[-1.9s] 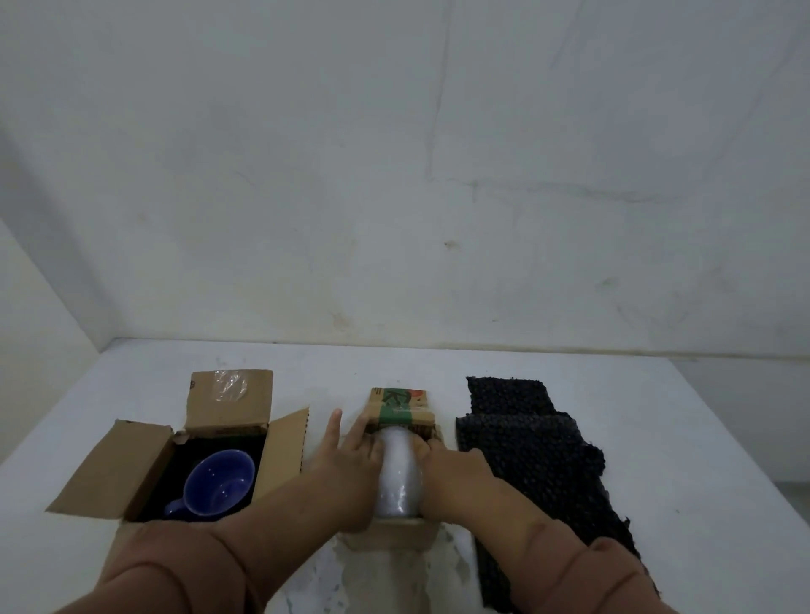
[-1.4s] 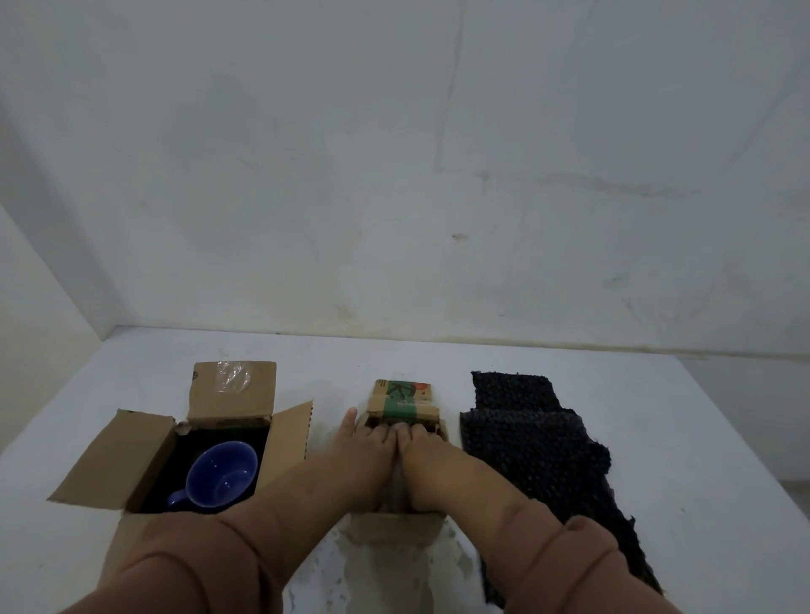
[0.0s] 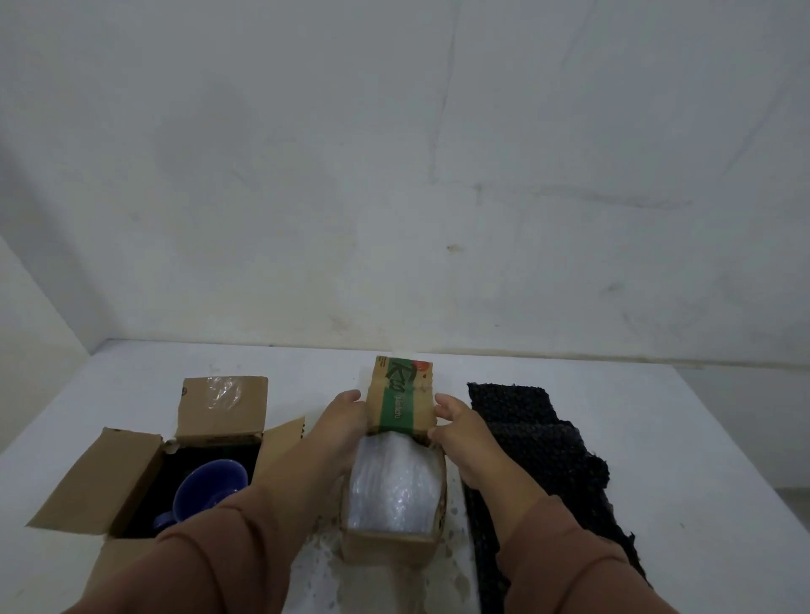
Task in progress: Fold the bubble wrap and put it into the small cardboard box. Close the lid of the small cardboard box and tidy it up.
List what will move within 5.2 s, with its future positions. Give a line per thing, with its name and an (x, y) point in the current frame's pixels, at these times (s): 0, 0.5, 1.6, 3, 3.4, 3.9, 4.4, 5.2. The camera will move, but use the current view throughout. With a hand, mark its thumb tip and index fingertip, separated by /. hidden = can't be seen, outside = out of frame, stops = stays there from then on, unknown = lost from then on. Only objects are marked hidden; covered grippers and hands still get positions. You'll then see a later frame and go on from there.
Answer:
small cardboard box: (395, 487) (393, 491) (395, 500) (394, 500) (395, 474) (398, 458) stops
left hand: (373, 420)/(365, 403) (369, 444)/(372, 439) (363, 449)/(379, 455) (357, 464)/(357, 467) (373, 431)/(368, 420) (400, 445)/(381, 418) (390, 454)/(376, 419) (380, 471)/(370, 420)
right hand: (434, 438)/(424, 400) (387, 447)/(393, 450) (443, 460)/(422, 446) (415, 469)/(418, 467) (416, 429)/(428, 430) (392, 439)/(430, 408) (389, 465)/(424, 412) (418, 470)/(425, 424)

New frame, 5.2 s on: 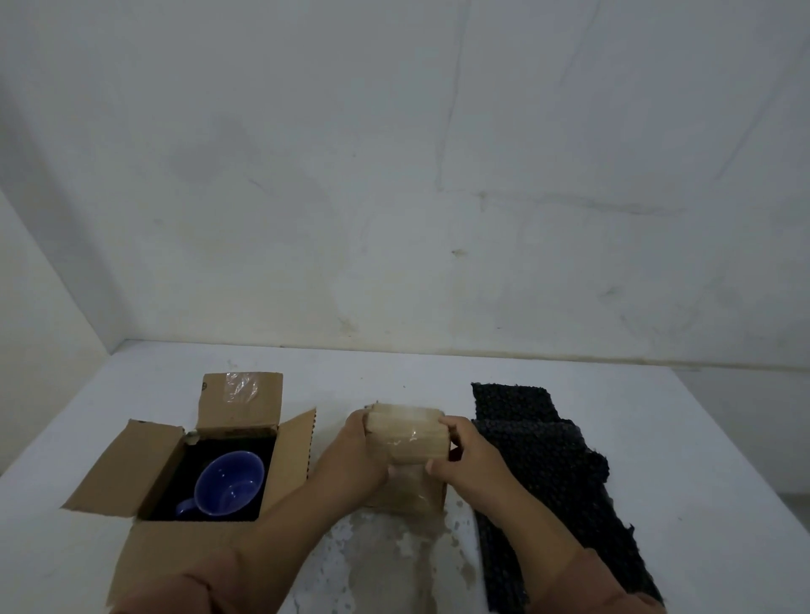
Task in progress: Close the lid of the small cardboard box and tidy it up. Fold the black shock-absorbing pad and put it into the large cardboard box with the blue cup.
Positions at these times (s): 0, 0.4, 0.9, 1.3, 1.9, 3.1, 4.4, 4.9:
small cardboard box: (408, 456) (411, 441) stops
black shock-absorbing pad: (557, 506) (557, 506) (557, 506) (555, 521) (558, 512) (303, 434) (192, 438) (191, 449)
left hand: (390, 460)/(380, 413) (392, 475)/(374, 420) (454, 475)/(458, 426) (503, 509)/(498, 501) (540, 485)/(527, 489) (238, 407)/(243, 388) (161, 410)/(193, 379) (145, 428)/(172, 438)
right hand: (426, 459)/(432, 417) (437, 469)/(441, 432) (512, 495)/(500, 457) (540, 541)/(535, 496) (562, 528)/(548, 497) (361, 412)/(356, 398) (211, 395)/(214, 396) (246, 426)/(210, 433)

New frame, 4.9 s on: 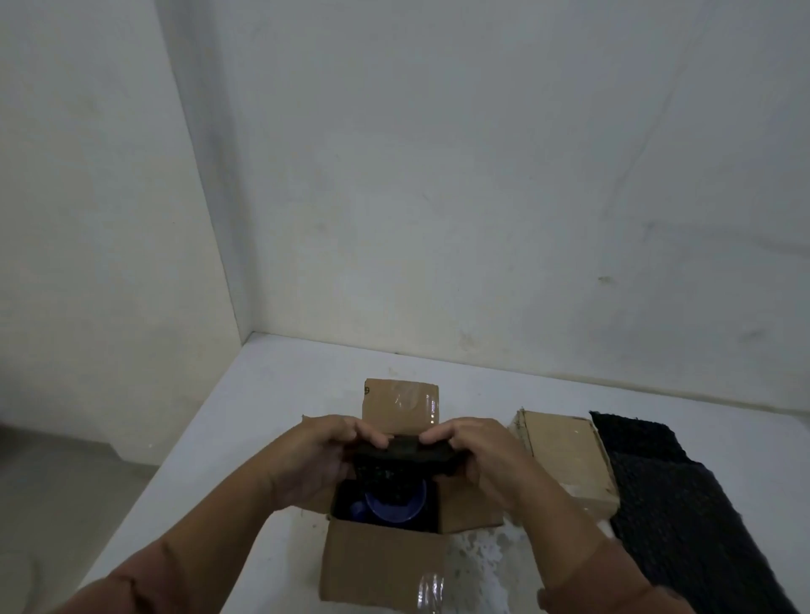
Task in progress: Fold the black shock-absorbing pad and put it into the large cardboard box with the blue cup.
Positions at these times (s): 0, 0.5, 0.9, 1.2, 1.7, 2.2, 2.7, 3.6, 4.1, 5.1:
black shock-absorbing pad: (402, 458) (397, 507) (393, 515) (391, 517) (388, 521) (384, 523) (386, 525) hidden hidden hidden
dark grey shock-absorbing pad: (690, 532) (690, 532) (690, 532) (690, 532) (690, 532) (690, 532) (690, 532) (725, 565) (725, 567) (658, 471)
left hand: (368, 434)/(387, 446) (373, 509)/(381, 497) (378, 506)/(381, 500) (372, 505)/(383, 475) (372, 496)/(379, 484) (358, 502)/(366, 501) (362, 506)/(366, 508) (681, 580)/(689, 575) (698, 539)/(662, 542) (617, 449)/(624, 431)
right hand: (441, 440)/(420, 445) (416, 505)/(404, 492) (417, 513)/(408, 510) (421, 507)/(412, 498) (408, 503)/(406, 513) (412, 508)/(398, 521) (410, 508)/(400, 522) (699, 582)/(678, 552) (695, 601)/(666, 560) (727, 496)/(718, 470)

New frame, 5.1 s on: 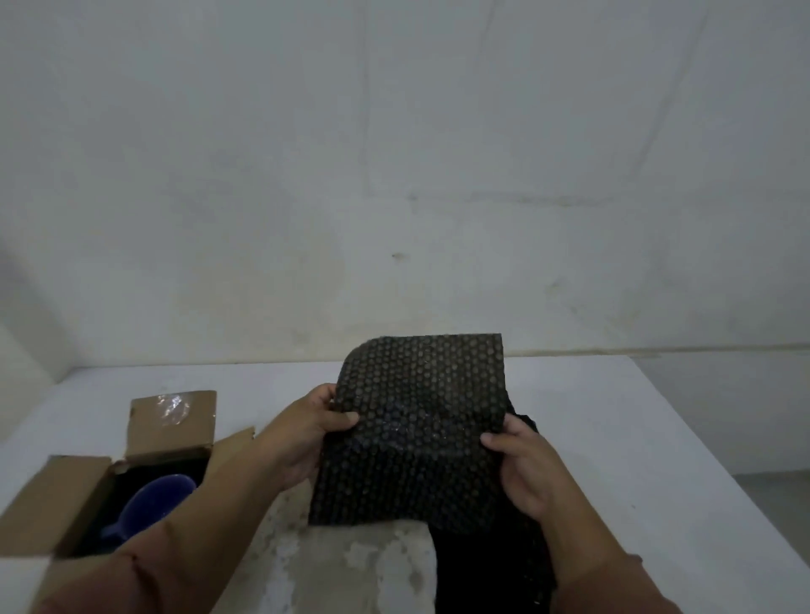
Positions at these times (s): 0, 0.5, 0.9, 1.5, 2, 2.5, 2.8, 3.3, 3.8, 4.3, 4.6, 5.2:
dark grey shock-absorbing pad: (415, 433) (307, 486) (211, 443) (122, 467) (105, 463) (86, 448) (85, 464) (96, 485) (121, 480) stops
left hand: (357, 420)/(362, 401) (223, 404)/(228, 428) (223, 405)/(235, 395) (119, 419)/(140, 407) (113, 442)/(130, 427) (103, 444)/(85, 447) (97, 466)/(64, 466) (92, 521)/(87, 518) (129, 500)/(145, 464) (117, 504)/(139, 486) (118, 502)/(135, 484) (109, 498)/(115, 497)
right hand: (478, 444)/(470, 421) (402, 386)/(394, 398) (284, 357)/(309, 337) (228, 444)/(186, 440) (168, 454)/(170, 429) (168, 424)/(153, 423) (159, 448)/(156, 446) (149, 460)/(150, 451) (159, 468)/(156, 466) (163, 479)/(159, 467) (167, 481)/(160, 472) (171, 476)/(165, 470)

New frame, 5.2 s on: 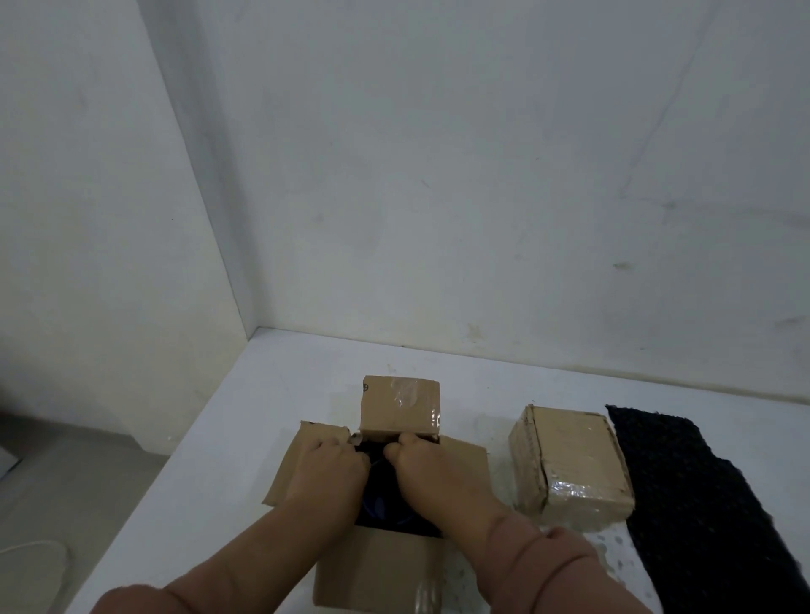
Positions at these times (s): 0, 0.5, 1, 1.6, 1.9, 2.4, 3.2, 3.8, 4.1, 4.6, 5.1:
black shock-absorbing pad: (709, 532) (709, 532) (728, 567) (711, 546) (669, 501) (587, 427) (459, 446) (439, 445) (420, 454) (422, 459) (426, 461)
left hand: (354, 472)/(354, 471) (558, 480)/(570, 480) (688, 553)/(668, 549) (734, 506)/(741, 506) (666, 456)/(671, 457) (550, 419)/(562, 416) (410, 396)/(433, 410) (398, 404)/(415, 417) (401, 438)/(406, 417) (406, 440)/(412, 439) (399, 481)/(410, 459)
right hand: (406, 462)/(392, 452) (633, 453)/(618, 447) (724, 611)/(697, 553) (779, 546)/(774, 533) (757, 509)/(758, 466) (673, 425)/(672, 422) (500, 419)/(469, 422) (468, 442)/(453, 430) (436, 459)/(427, 445) (415, 513)/(412, 494) (423, 487)/(423, 485)

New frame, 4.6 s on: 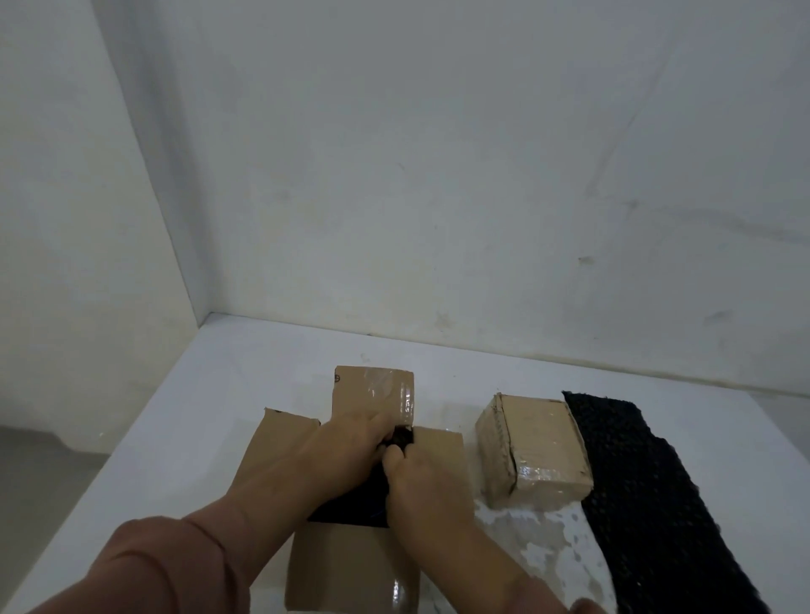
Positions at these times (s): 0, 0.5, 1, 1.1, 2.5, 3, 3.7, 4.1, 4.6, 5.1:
black shock-absorbing pad: (661, 513) (661, 513) (661, 513) (661, 513) (661, 513) (661, 513) (661, 513) (659, 528) (658, 523) (649, 499)
left hand: (382, 432)/(388, 430) (373, 473)/(383, 450) (357, 488)/(371, 469) (357, 487)/(373, 469) (355, 473)/(363, 461) (391, 463)/(379, 464) (587, 475)/(602, 473) (634, 526)/(631, 524) (649, 510)/(618, 498) (716, 475)/(711, 454)
right hand: (391, 505)/(389, 486) (400, 479)/(398, 476) (397, 476)/(391, 476) (401, 509)/(402, 496) (412, 467)/(409, 468) (413, 479)/(412, 472) (630, 454)/(610, 444) (653, 557)/(636, 515) (649, 551)/(626, 518) (706, 485)/(721, 496)

